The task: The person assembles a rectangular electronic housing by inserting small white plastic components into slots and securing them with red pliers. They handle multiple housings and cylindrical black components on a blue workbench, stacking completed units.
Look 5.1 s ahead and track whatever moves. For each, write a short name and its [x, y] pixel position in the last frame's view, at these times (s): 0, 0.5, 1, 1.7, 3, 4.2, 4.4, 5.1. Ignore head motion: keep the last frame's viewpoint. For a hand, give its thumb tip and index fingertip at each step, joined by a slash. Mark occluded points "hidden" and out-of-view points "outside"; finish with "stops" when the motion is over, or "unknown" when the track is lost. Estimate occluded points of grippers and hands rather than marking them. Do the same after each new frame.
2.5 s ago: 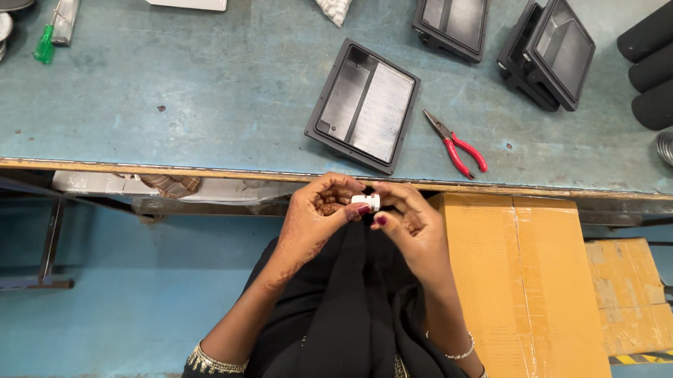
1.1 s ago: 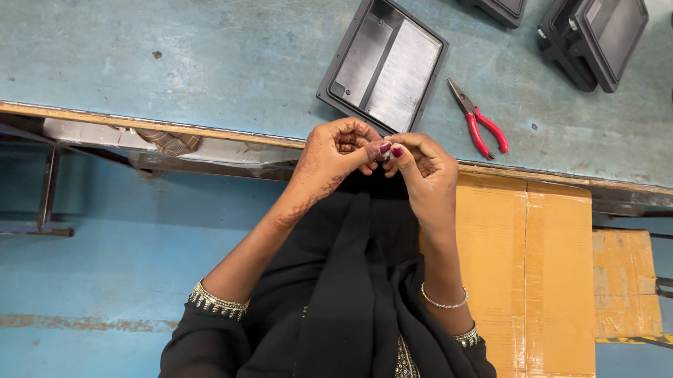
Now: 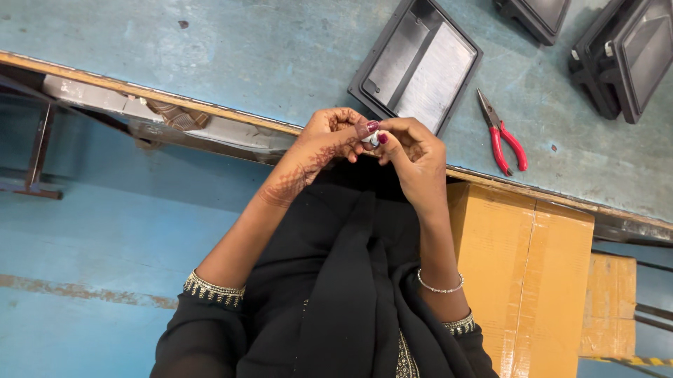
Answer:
black rectangular floodlight housing: [416, 66] [416, 66] [416, 66] [416, 66] [422, 64] [484, 83] [493, 75] [398, 77]
white plastic cable gland: [369, 139] [309, 96] [269, 62] [264, 55] [448, 152] [462, 198] [463, 199] [495, 172]
white plastic lock nut: [375, 139] [316, 95] [275, 59] [270, 51] [299, 25] stops
left hand: [369, 124]/[369, 129] [301, 91]/[302, 90] [269, 64]/[269, 56] [262, 54]/[263, 49] [369, 116]/[388, 72] [591, 35]/[559, 52] [588, 32]/[541, 43] [524, 39]/[465, 44]
right hand: [382, 134]/[378, 124] [314, 111]/[319, 79] [285, 60]/[279, 54] [280, 54]/[274, 45] [449, 158]/[453, 140] [463, 208]/[462, 193] [463, 207]/[462, 192] [494, 178]/[497, 160]

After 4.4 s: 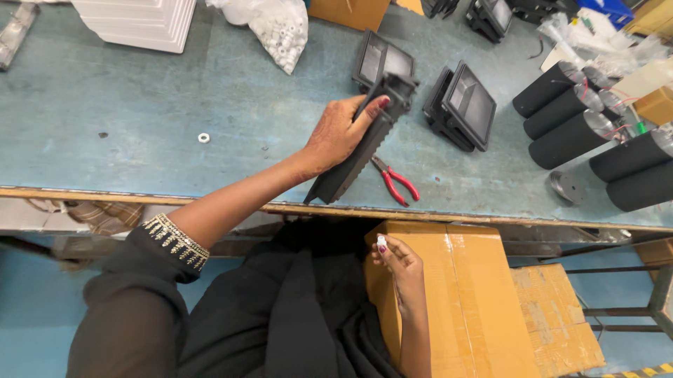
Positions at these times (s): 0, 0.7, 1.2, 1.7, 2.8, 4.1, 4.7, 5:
black rectangular floodlight housing: [360, 142] [298, 159] [295, 149] [296, 152] [295, 149] [298, 170] [296, 181] [308, 181]
white plastic cable gland: [381, 242] [391, 211] [349, 123] [346, 120] [342, 123] hidden hidden hidden
left hand: [385, 103]/[372, 115] [366, 115]/[335, 126] [352, 98]/[331, 117] [352, 97]/[331, 117] [352, 97]/[331, 117] [358, 178]/[345, 163] [302, 230]/[297, 210] [291, 235]/[278, 230]
right hand: [383, 248]/[380, 236] [392, 216]/[389, 201] [351, 124]/[353, 110] [346, 121]/[348, 108] [349, 122]/[343, 114] [366, 176]/[352, 164] [332, 239]/[324, 226] [312, 241]/[309, 227]

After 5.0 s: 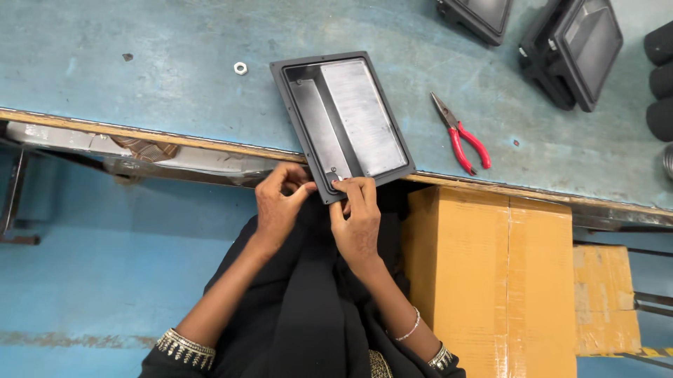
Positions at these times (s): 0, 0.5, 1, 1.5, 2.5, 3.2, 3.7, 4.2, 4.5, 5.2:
black rectangular floodlight housing: [343, 124] [339, 125] [356, 112] [355, 114] [345, 107] [355, 118] stops
white plastic lock nut: [240, 68] [240, 68] [240, 68] [240, 68] [221, 69] [327, 158] [323, 159] [321, 157] [323, 157] [327, 160]
left hand: [316, 185]/[303, 177] [319, 196]/[322, 185] [307, 164]/[304, 157] [310, 166]/[302, 153] [311, 164]/[304, 156] [317, 168]/[310, 160] stops
right hand: [338, 197]/[337, 183] [340, 203]/[336, 182] [379, 181]/[386, 168] [362, 192]/[374, 175] [233, 80]/[228, 71] [335, 166]/[332, 151] [331, 165]/[332, 154] [330, 163]/[330, 157] [332, 164]/[328, 149] [337, 163]/[336, 155]

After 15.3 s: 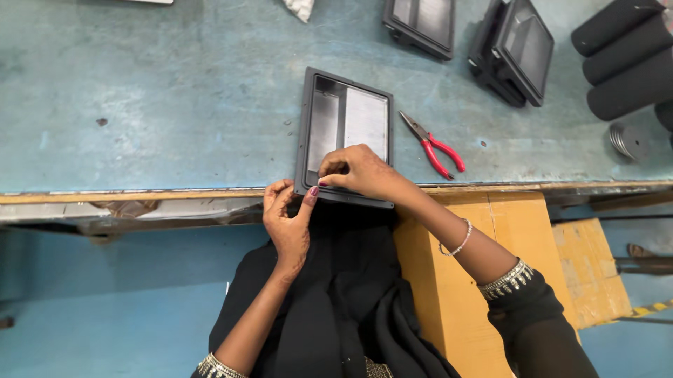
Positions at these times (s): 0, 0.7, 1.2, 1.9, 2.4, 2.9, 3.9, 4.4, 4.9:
black rectangular floodlight housing: [345, 136] [347, 141] [345, 142] [309, 127] [311, 123] [312, 123] [316, 131] stops
white plastic lock nut: [320, 182] [318, 184] [318, 183] [332, 183] [330, 182] [330, 181] [335, 185] stops
left hand: [314, 190]/[305, 189] [306, 175]/[292, 187] [302, 179]/[295, 187] [320, 194]/[317, 200] [325, 193]/[323, 201] [326, 195]/[325, 201] [329, 193]/[324, 207] stops
right hand: [325, 182]/[323, 174] [321, 188]/[322, 178] [324, 188]/[324, 180] [339, 176]/[331, 175] [337, 178]/[328, 172] [332, 179]/[321, 171] [338, 186]/[321, 172] stops

